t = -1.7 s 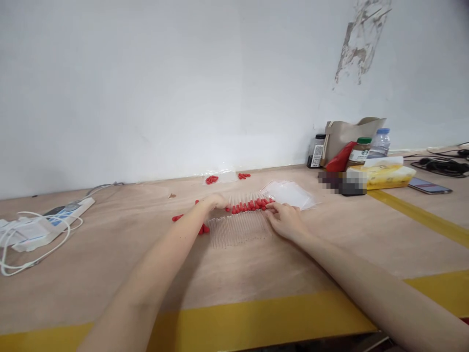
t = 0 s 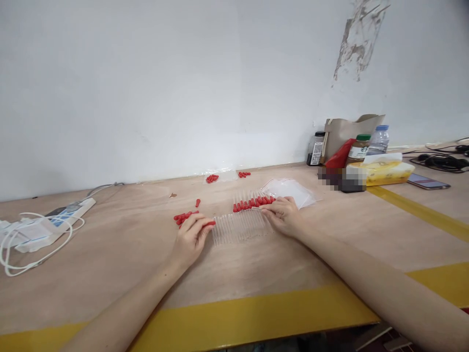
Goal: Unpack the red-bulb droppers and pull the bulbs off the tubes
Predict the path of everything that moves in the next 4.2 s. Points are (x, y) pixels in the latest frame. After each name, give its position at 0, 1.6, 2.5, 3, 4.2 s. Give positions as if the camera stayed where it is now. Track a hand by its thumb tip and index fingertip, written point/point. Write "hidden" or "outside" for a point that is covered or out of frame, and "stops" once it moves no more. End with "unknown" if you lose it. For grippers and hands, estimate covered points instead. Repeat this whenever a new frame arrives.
red rubber bulb: (211, 224) (180, 211) hidden hidden hidden
clear dropper tube: (259, 208) (262, 223) hidden hidden hidden
red rubber bulb: (235, 208) (235, 208) (235, 208) (220, 201) (235, 239)
clear dropper tube: (236, 198) (236, 198) (236, 199) (231, 190) (247, 237)
left hand: (211, 225)/(215, 222) (182, 204)/(183, 211) (238, 206)/(230, 209) (219, 203)/(220, 203) (227, 239)/(232, 240)
right hand: (264, 212)/(260, 213) (261, 216)/(261, 215) (272, 203)/(272, 212) (270, 203)/(268, 209) (252, 236)/(254, 240)

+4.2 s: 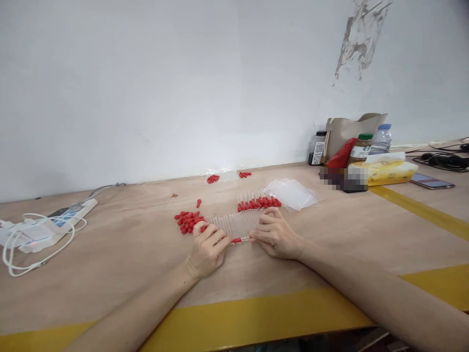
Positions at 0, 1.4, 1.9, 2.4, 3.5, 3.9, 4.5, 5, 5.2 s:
red rubber bulb: (236, 241) (182, 204) (183, 211) hidden hidden hidden hidden hidden hidden
clear dropper tube: (248, 239) (262, 218) (260, 225) hidden hidden hidden hidden hidden hidden
red rubber bulb: (240, 208) (240, 208) (240, 208) (240, 208) (228, 229) (230, 234) (232, 240) (195, 204) (191, 196)
clear dropper tube: (240, 198) (240, 198) (240, 198) (240, 198) (246, 230) (242, 233) (243, 239) (260, 206) (258, 211)
left hand: (228, 240)/(232, 241) (182, 208)/(179, 207) (185, 206)/(185, 207) (231, 206)/(225, 210) (222, 235)/(224, 233) (234, 240)/(237, 226) (228, 238)/(230, 241) (194, 207)/(197, 200) (189, 198)/(185, 192)
right hand: (253, 237)/(255, 241) (263, 220)/(260, 215) (258, 221)/(259, 218) (269, 205)/(274, 218) (249, 232)/(243, 221) (246, 235)/(241, 231) (250, 237)/(248, 238) (265, 208)/(263, 210) (261, 212)/(259, 213)

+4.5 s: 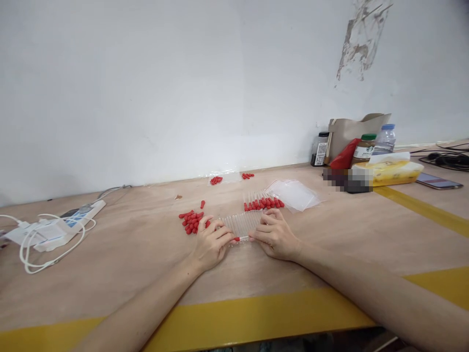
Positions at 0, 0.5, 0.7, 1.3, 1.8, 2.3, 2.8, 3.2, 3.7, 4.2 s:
red rubber bulb: (236, 240) (200, 205) (195, 197) (196, 210) (201, 211) (207, 213) stops
clear dropper tube: (246, 239) (263, 206) (261, 212) (257, 226) hidden hidden hidden hidden hidden hidden
clear dropper tube: hidden hidden hidden hidden (290, 248) (288, 241) (287, 234) (244, 218) (243, 224) (243, 224)
left hand: (232, 238)/(233, 240) (199, 207)/(202, 201) (193, 198)/(189, 192) (199, 207)/(193, 210) (218, 202)/(215, 206) (300, 246)/(286, 242) (282, 240)/(280, 249) (244, 221)/(240, 228) (235, 245)/(235, 225) (241, 248)/(246, 216)
right hand: (254, 237)/(251, 238) (268, 209)/(266, 210) (264, 212)/(262, 213) (252, 227)/(255, 221) (272, 206)/(272, 213) (278, 198)/(277, 205) (293, 187)/(291, 193) (272, 203)/(271, 203) (267, 204)/(261, 202) (266, 203)/(262, 202)

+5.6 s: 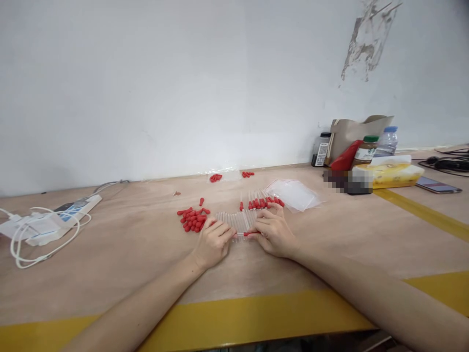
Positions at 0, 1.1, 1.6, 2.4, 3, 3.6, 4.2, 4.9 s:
red rubber bulb: (248, 234) (273, 216) stops
clear dropper tube: (238, 234) (221, 217) (224, 227) hidden hidden hidden hidden hidden
red rubber bulb: (241, 206) (241, 206) (241, 206) (243, 206) (243, 224) (249, 228) (281, 203) (280, 211)
clear dropper tube: (241, 197) (241, 197) (241, 197) (237, 203) (232, 210) (239, 228) (219, 212) (232, 222)
left hand: (234, 234)/(235, 235) (217, 222)/(225, 218) (232, 228)/(231, 226) (247, 204)/(242, 204) (247, 223)/(245, 226) (239, 228)/(240, 228) (213, 219)/(222, 209) (238, 220)/(242, 221)
right hand: (250, 233)/(252, 235) (273, 214)/(274, 216) (271, 213)/(273, 218) (280, 206)/(281, 213) (245, 231)/(243, 222) (250, 228)/(251, 228) (281, 205)/(276, 207) (276, 213)/(279, 214)

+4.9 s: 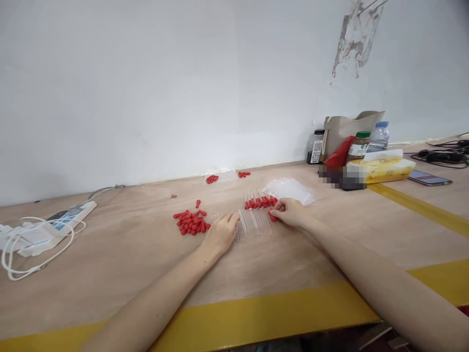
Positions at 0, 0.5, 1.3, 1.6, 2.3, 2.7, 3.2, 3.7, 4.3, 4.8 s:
clear dropper tube: (229, 223) (232, 232) hidden hidden hidden hidden hidden hidden hidden hidden
red rubber bulb: (247, 205) (247, 205) (242, 205) (239, 205) (232, 239) (206, 228) (190, 203) (194, 210) hidden hidden
clear dropper tube: (247, 196) (247, 196) (250, 196) (252, 195) (241, 238) (258, 216) (253, 217) (247, 225) hidden hidden
left hand: (234, 221)/(239, 222) (243, 239)/(240, 233) (256, 199)/(247, 206) (238, 208)/(234, 211) (234, 240)/(233, 239) (207, 224)/(210, 224) (189, 207)/(187, 199) (194, 205)/(190, 208) (245, 205)/(236, 207) (251, 202)/(241, 206)
right hand: (272, 212)/(275, 214) (274, 212)/(275, 215) (277, 207)/(278, 210) (269, 203)/(268, 203) (245, 236)/(245, 236) (257, 219)/(256, 220) (253, 212)/(251, 214) (243, 228)/(246, 221) (244, 235)/(247, 224) (244, 249)/(242, 224)

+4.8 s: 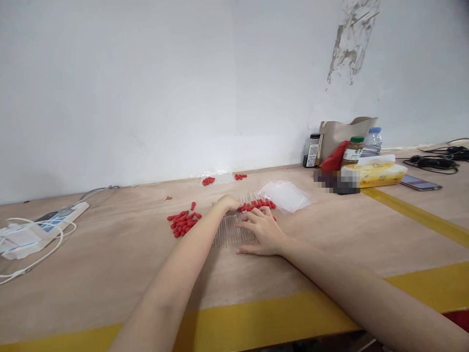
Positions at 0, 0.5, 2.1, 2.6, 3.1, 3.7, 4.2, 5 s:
red rubber bulb: (240, 209) hidden (213, 221) (176, 206) (182, 215) hidden hidden hidden
clear dropper tube: (240, 198) (237, 188) (255, 203) (253, 217) (247, 227) hidden hidden hidden
red rubber bulb: hidden (244, 208) (244, 208) (244, 208) (244, 208) (244, 209) (221, 205) (221, 243)
clear dropper tube: hidden hidden hidden (244, 198) (244, 198) (245, 198) (234, 197) (233, 243)
left hand: (246, 205)/(237, 209) (235, 199)/(233, 203) (209, 225)/(215, 217) (174, 208)/(169, 205) (191, 211)/(187, 216) (247, 203)/(238, 210) (218, 208)/(218, 209) (220, 243)/(221, 244)
right hand: (238, 253)/(236, 227) (241, 232)/(243, 216) (261, 206)/(255, 205) (254, 216)/(251, 216) (244, 227)/(250, 220) (262, 206)/(265, 210) (255, 212)/(255, 196) (238, 241)/(237, 241)

